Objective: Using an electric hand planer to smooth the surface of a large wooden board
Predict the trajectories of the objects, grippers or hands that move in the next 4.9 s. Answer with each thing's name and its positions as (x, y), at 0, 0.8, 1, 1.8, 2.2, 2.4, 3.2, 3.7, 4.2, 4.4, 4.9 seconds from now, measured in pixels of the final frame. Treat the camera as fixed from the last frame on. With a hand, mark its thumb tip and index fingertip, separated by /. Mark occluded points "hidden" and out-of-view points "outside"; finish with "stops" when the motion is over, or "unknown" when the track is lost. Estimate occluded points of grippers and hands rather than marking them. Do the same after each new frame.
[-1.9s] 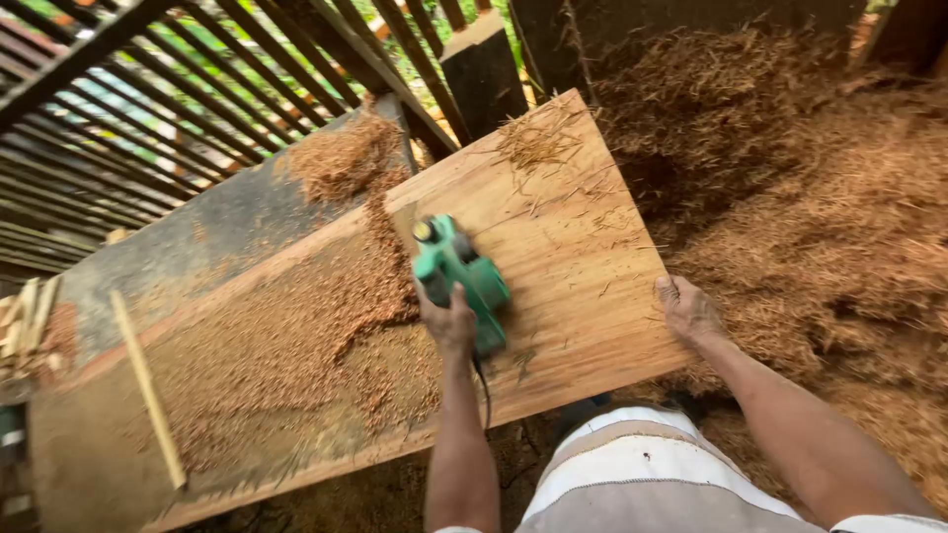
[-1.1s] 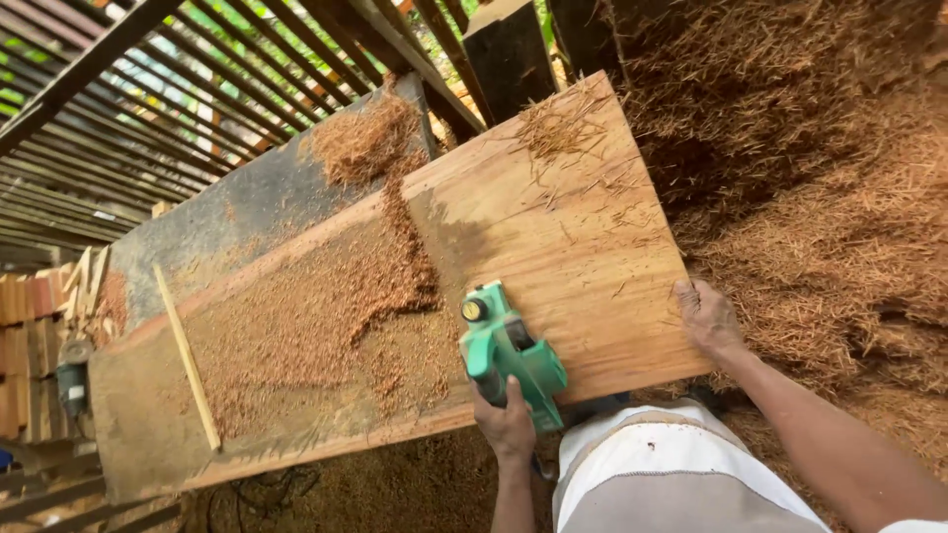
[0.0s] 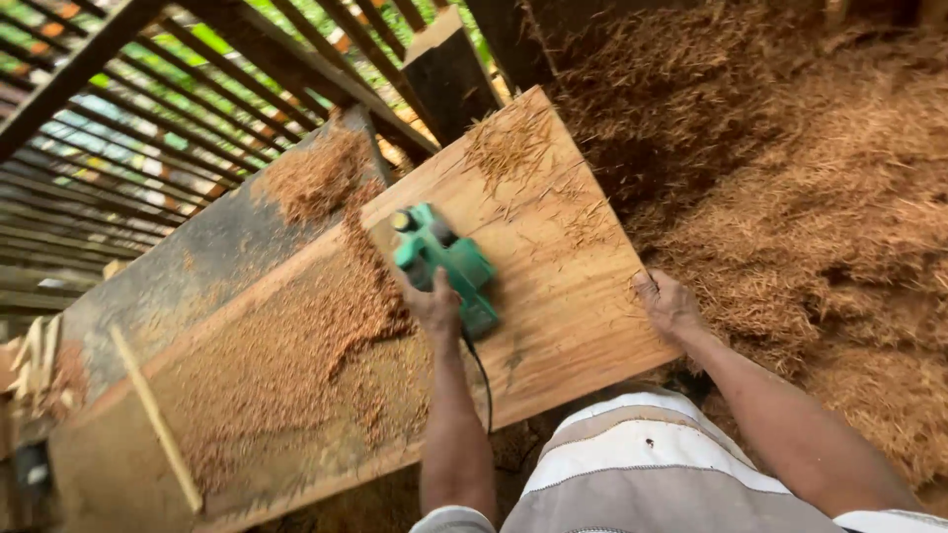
green electric hand planer: (443, 268) (511, 358) (469, 280) (426, 196) (509, 315) (563, 402) (485, 257) (426, 166) (475, 279) (511, 363) (515, 378)
left hand: (438, 262)/(420, 258) (510, 377)/(493, 364) (465, 286)/(455, 282) (423, 202)/(411, 201) (511, 330)/(503, 330) (573, 438)/(557, 428) (482, 267)/(474, 263) (419, 161)/(412, 165) (472, 284)/(462, 278) (515, 389)/(503, 381) (521, 404)/(507, 399)

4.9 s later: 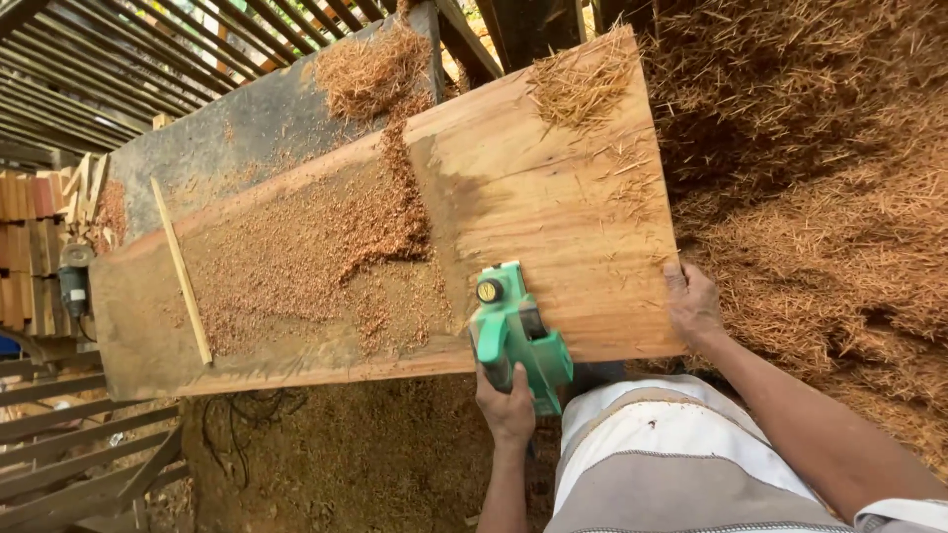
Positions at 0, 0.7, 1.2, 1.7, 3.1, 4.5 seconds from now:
green electric hand planer: (517, 336) (455, 114) (458, 119) (508, 266) (484, 87) (565, 265)
left hand: (516, 362)/(504, 354) (454, 119)/(446, 117) (458, 118)/(425, 117) (508, 281)/(469, 256) (485, 81)/(476, 81) (567, 286)/(554, 280)
right hand: (669, 263)/(665, 275) (573, 228)/(570, 207) (730, 112)/(755, 101) (664, 227)/(662, 247) (665, 242)/(661, 256) (660, 230)/(654, 260)

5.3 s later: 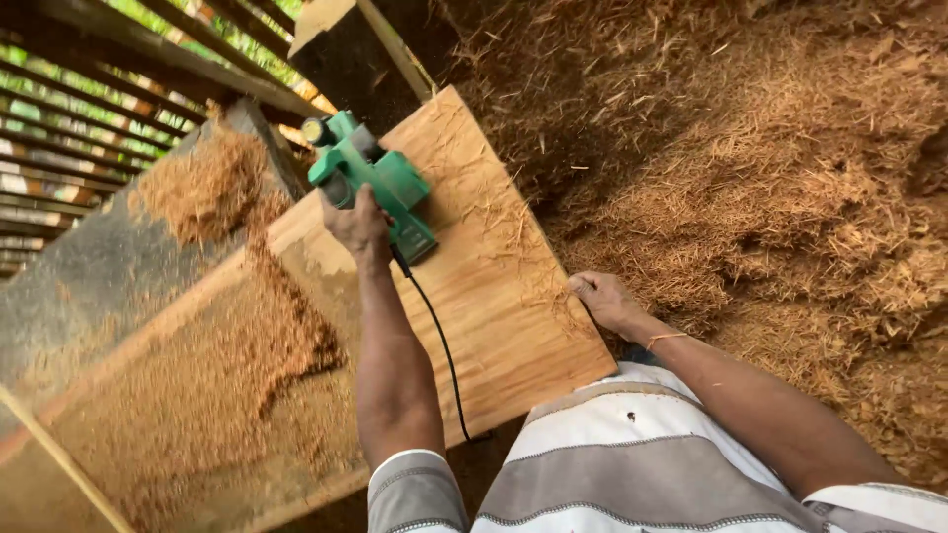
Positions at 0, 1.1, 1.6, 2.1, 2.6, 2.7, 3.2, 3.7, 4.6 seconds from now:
green electric hand planer: (369, 182) (528, 377) (422, 221) (386, 165) (488, 370) (511, 410) (501, 400) (414, 254) (441, 307)
left hand: (365, 181)/(355, 182) (539, 408)/(525, 397) (423, 232)/(413, 233) (382, 161)/(371, 159) (498, 398)/(487, 397) (525, 445)/(516, 445) (512, 430)/(504, 430) (409, 268)/(402, 269) (439, 328)/(442, 338)
right hand: (568, 276)/(565, 284) (567, 295)/(568, 294) (566, 293)/(565, 293) (571, 301)/(573, 291) (569, 339)/(568, 295) (570, 311)/(572, 292) (568, 290)/(568, 291) (566, 287)/(565, 285) (561, 322)/(565, 302)

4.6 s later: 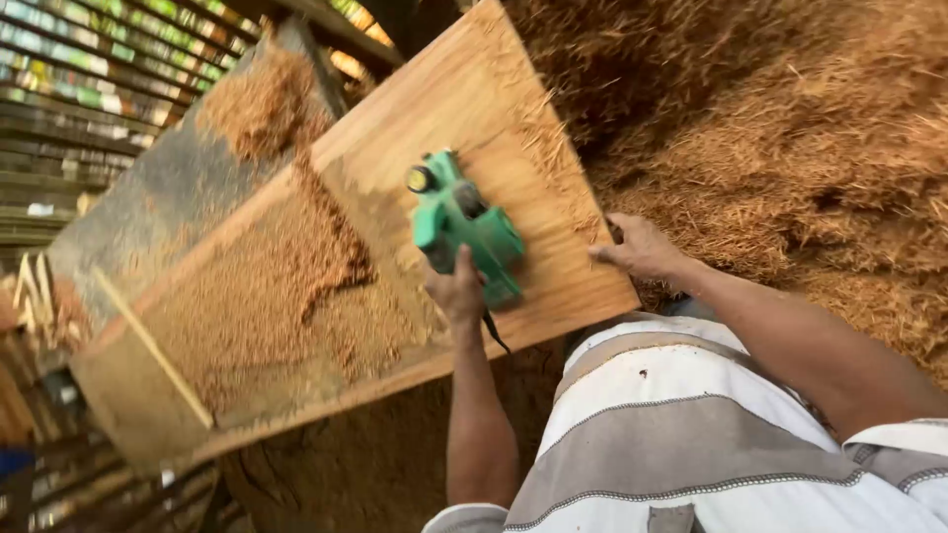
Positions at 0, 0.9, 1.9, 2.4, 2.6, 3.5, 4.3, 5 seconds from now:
green electric hand planer: (464, 227) (464, 258) (421, 148) (547, 347) (549, 357) (414, 91) (506, 232) (538, 279)
left hand: (460, 246)/(463, 257) (465, 285)/(460, 290) (416, 154)/(409, 158) (559, 384)/(552, 386) (559, 391)/(552, 386) (407, 99)/(402, 103) (512, 256)/(503, 256) (547, 310)/(539, 306)
right hand: (585, 252)/(594, 236) (589, 259)/(593, 242) (576, 211)/(591, 198) (578, 212)/(588, 199) (576, 215)/(587, 203) (582, 218)/(596, 203) (614, 251)/(609, 243) (609, 256)/(608, 255)

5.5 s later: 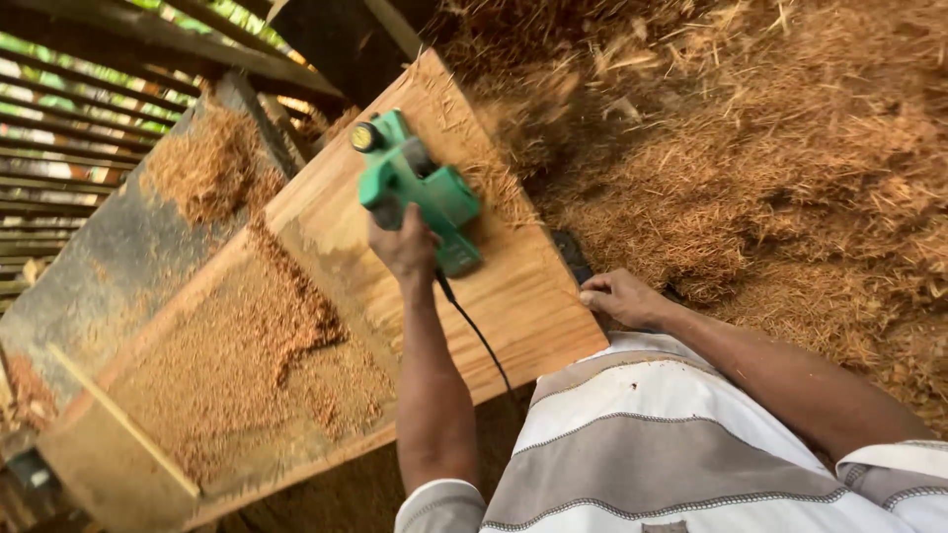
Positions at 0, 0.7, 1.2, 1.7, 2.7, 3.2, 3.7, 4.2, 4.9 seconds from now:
green electric hand planer: (415, 190) (404, 198) (519, 411) (470, 338) (360, 176) (493, 362) (506, 363) (392, 202) (382, 178)
left hand: (411, 206)/(406, 207) (400, 201)/(398, 208) (533, 449)/(518, 438) (480, 368)/(476, 368) (352, 181)/(349, 187) (511, 393)/(502, 390) (518, 393)/(512, 388) (389, 217)/(385, 221) (381, 184)/(376, 189)
right hand: (577, 297)/(577, 296) (586, 299)/(584, 290) (586, 293)/(585, 290) (580, 295)/(580, 292) (501, 279)/(487, 252) (561, 245)/(558, 243) (567, 262)/(567, 268) (561, 271)/(560, 268) (568, 278)/(569, 267)

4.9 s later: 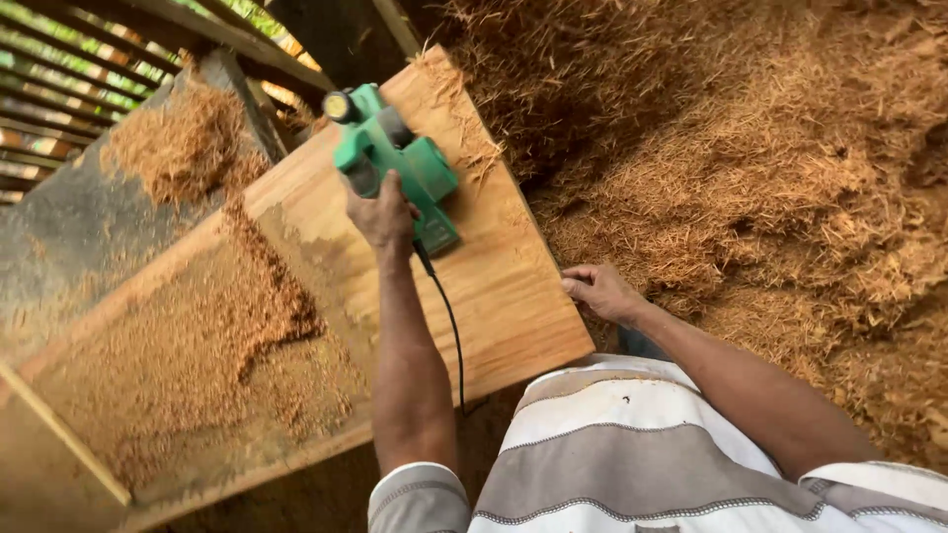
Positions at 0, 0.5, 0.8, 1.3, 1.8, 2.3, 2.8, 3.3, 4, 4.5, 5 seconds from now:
green electric hand planer: (391, 164) (538, 367) (534, 355) (439, 172) (386, 81) (495, 262) (550, 356) (461, 187) (412, 104) (538, 317) (475, 191)
left hand: (390, 170)/(384, 175) (561, 411)/(538, 395) (554, 394)/(533, 379) (448, 196)/(429, 187) (384, 75)/(368, 78) (505, 283)/(486, 277) (572, 388)/(544, 376) (475, 205)/(456, 195) (416, 106)/(367, 91) (564, 349)/(547, 347) (491, 190)/(480, 188)
right hand: (560, 283)/(560, 274) (561, 284)/(553, 275) (560, 283)/(554, 282) (559, 288)/(554, 282) (569, 295)/(563, 286) (572, 298)/(568, 291) (568, 301)/(563, 294) (568, 300)/(564, 299) (580, 312)/(570, 311) (577, 315)/(572, 314) (588, 304)/(577, 301)

